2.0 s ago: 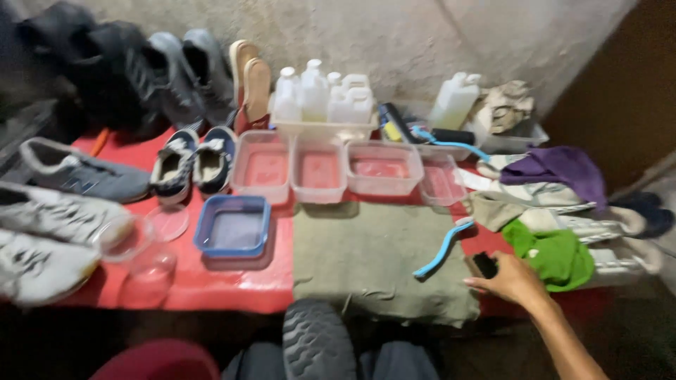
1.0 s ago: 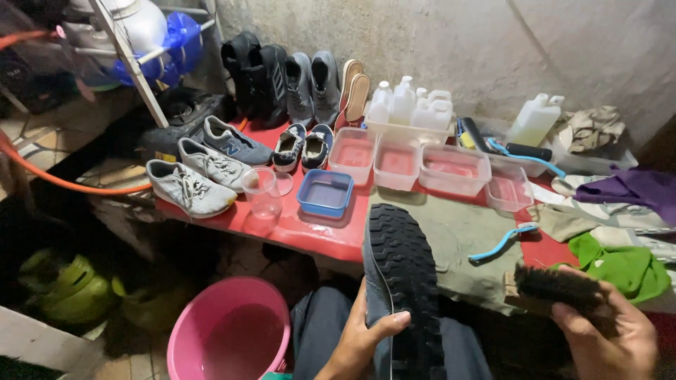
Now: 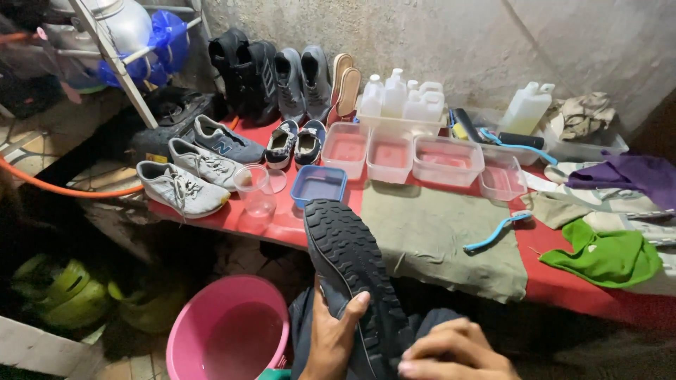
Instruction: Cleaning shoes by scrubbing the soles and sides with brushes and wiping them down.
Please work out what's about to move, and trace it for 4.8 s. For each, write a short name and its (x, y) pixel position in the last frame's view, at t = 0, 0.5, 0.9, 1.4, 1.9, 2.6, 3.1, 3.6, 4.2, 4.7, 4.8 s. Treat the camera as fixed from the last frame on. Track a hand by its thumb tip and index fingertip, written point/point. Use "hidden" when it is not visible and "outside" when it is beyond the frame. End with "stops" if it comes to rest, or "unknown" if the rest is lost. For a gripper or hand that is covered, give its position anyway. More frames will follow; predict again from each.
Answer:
grey sneaker with black treaded sole: (357, 287) (356, 287) (351, 291) (353, 294) (375, 306) (393, 307) (389, 302) (397, 305) (404, 311) (419, 317) (429, 309)
wooden brush with black bristles: (425, 360) (426, 358) (442, 329) (443, 332) (443, 355) (453, 343) (460, 342) (457, 360) (469, 341) (493, 311) (465, 352)
left hand: (363, 294)/(341, 260) (364, 297)/(339, 259) (360, 298)/(324, 259) (360, 299)/(323, 262) (373, 302)/(365, 274) (388, 313)/(382, 279) (378, 306)/(376, 274) (388, 311)/(389, 277) (383, 301)/(389, 287) (397, 331)/(397, 297) (440, 366)/(428, 306)
right hand: outside/(397, 370) outside/(401, 363) (429, 342)/(420, 317) (431, 346)/(422, 319) (438, 376)/(422, 344) (443, 348)/(431, 325) (454, 352)/(439, 324) (447, 365)/(430, 339) (446, 340)/(445, 316) (489, 318)/(488, 287) (459, 355)/(465, 315)

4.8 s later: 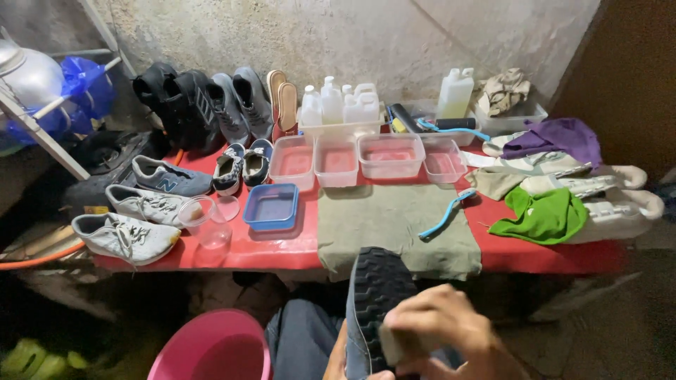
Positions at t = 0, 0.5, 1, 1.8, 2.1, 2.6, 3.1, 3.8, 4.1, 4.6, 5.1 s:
grey sneaker with black treaded sole: (375, 306) (373, 323) (387, 335) (374, 339) (378, 342) (369, 353) (365, 348) (352, 346) (358, 353) (361, 354) (365, 352)
wooden brush with black bristles: (401, 342) (406, 334) (431, 313) (423, 312) (422, 322) (410, 337) (402, 349) (384, 375) (402, 352) outside outside
left hand: (388, 361)/(377, 303) (365, 321)/(384, 319) (394, 344)/(380, 322) (392, 369)/(363, 319) (395, 364)/(365, 319) outside/(358, 334) (388, 373)/(359, 333) (391, 372)/(370, 334) (390, 373)/(359, 328) outside/(367, 342) outside/(369, 352)
right hand: (398, 346)/(396, 306) (409, 340)/(394, 307) (423, 326)/(412, 295) (407, 328)/(399, 299) (414, 337)/(405, 308) (407, 354)/(391, 328) (405, 355)/(390, 334) outside/(360, 362) (375, 370)/(375, 340) outside/(367, 366) outside/(368, 361)

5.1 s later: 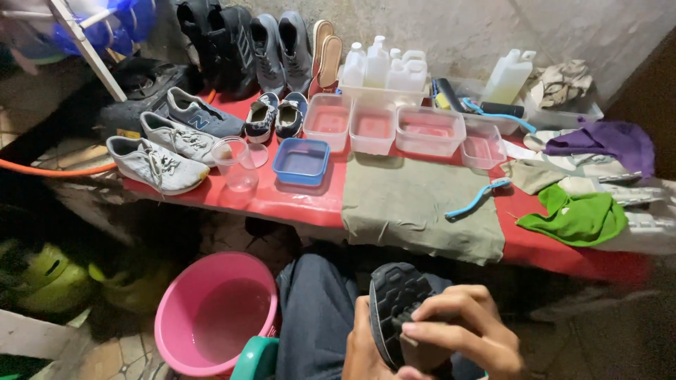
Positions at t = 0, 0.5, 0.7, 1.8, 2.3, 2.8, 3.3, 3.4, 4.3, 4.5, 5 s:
grey sneaker with black treaded sole: (395, 308) (402, 310) (403, 313) (395, 315) (405, 317) (405, 326) (401, 316) (398, 319) (400, 283) stops
wooden brush with black bristles: (425, 346) (439, 343) (456, 306) (463, 341) (464, 323) (452, 325) (431, 343) (455, 297) (440, 257) (432, 277) (431, 284)
left hand: (432, 349)/(395, 310) (425, 348)/(375, 257) (426, 348)/(378, 257) (421, 343)/(373, 273) (429, 352)/(384, 269) (430, 362)/(389, 271) (427, 365)/(387, 267) (420, 340)/(376, 257) (410, 286)/(389, 211) (417, 295)/(396, 214) (417, 302)/(401, 217)
right hand: (405, 350)/(411, 313) (415, 346)/(429, 309) (427, 308)/(441, 284) (436, 328)/(441, 312) (432, 325)/(439, 302) (424, 336)/(436, 306) (412, 349)/(417, 318) (427, 305)/(436, 283) (416, 267)/(420, 242) (415, 289)/(416, 262) (416, 289)/(417, 263)

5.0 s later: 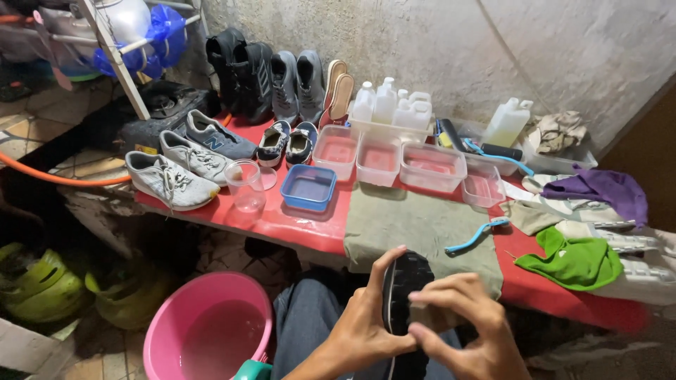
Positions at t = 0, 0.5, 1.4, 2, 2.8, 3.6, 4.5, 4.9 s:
grey sneaker with black treaded sole: (404, 312) (408, 310) (414, 310) (415, 309) (421, 320) (420, 320) (382, 291) (362, 300)
wooden brush with black bristles: (431, 315) (454, 306) (459, 309) (456, 314) (462, 327) (468, 328) (437, 298) (409, 316)
left hand: (417, 332)/(404, 248) (419, 339)/(407, 251) (421, 348)/(418, 257) (424, 345)/(417, 259) (421, 351)/(432, 281) (422, 357)/(429, 278) (383, 271)/(361, 226) (347, 260)/(343, 258)
right hand: (416, 319)/(419, 293) (428, 313)/(432, 288) (439, 312)/(446, 284) (443, 310)/(448, 285) (444, 309)/(450, 295) (465, 293)/(454, 297) (446, 295)/(425, 278) (414, 295)/(391, 299)

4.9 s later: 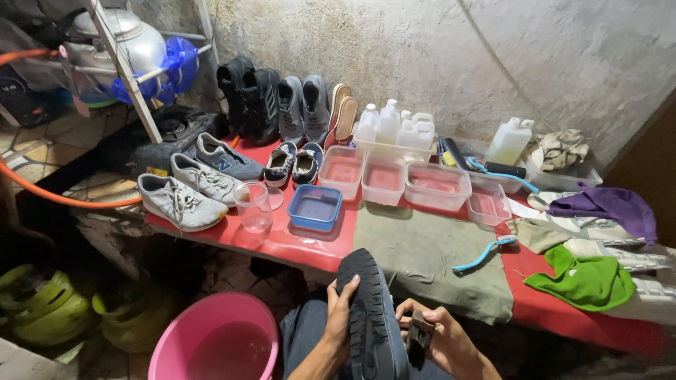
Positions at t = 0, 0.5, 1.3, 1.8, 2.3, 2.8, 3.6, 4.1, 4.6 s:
grey sneaker with black treaded sole: (371, 319) (383, 326) (413, 313) (402, 300) (409, 339) (425, 342) (424, 342) (430, 344) (423, 343)
wooden brush with black bristles: (419, 336) (420, 323) (475, 357) (436, 320) (447, 301) (464, 298) (476, 307) (484, 306) (458, 324)
left hand: (355, 278)/(350, 277) (376, 295)/(362, 290) (421, 329)/(370, 280) (408, 304)/(374, 262) (427, 347)/(427, 319) (438, 358)/(429, 305) (430, 376)/(423, 316) outside/(427, 316) (433, 377)/(422, 309)
right hand: (423, 313)/(400, 318) (423, 309)/(409, 319) (486, 363)/(456, 356) (453, 295)/(429, 308) (429, 305)/(436, 293) (448, 306)/(453, 287) (457, 313)/(463, 294) (457, 314)/(462, 295) (444, 334)/(444, 308)

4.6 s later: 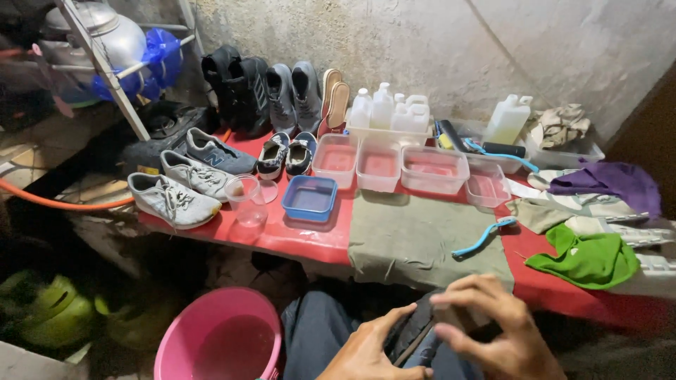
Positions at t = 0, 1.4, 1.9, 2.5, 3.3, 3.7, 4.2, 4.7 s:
grey sneaker with black treaded sole: (418, 338) (419, 319) (425, 321) (425, 304) (427, 314) (428, 316) (434, 311) (431, 311)
wooden brush with black bristles: (453, 318) (450, 329) (472, 309) (472, 303) (466, 312) (468, 323) (495, 312) (487, 322)
left hand: (428, 373)/(418, 302) (414, 346)/(413, 295) (419, 353)/(414, 293) (417, 329)/(411, 290) (420, 340)/(417, 290) (414, 346)/(413, 288) (388, 334)/(412, 285) (389, 325)/(408, 285)
right hand: (439, 328)/(438, 302) (432, 329)/(431, 305) (443, 317)/(448, 291) (442, 306)/(448, 285) (442, 321)/(446, 301) (449, 323)/(452, 304) (464, 320)/(470, 299) (462, 325)/(463, 307)

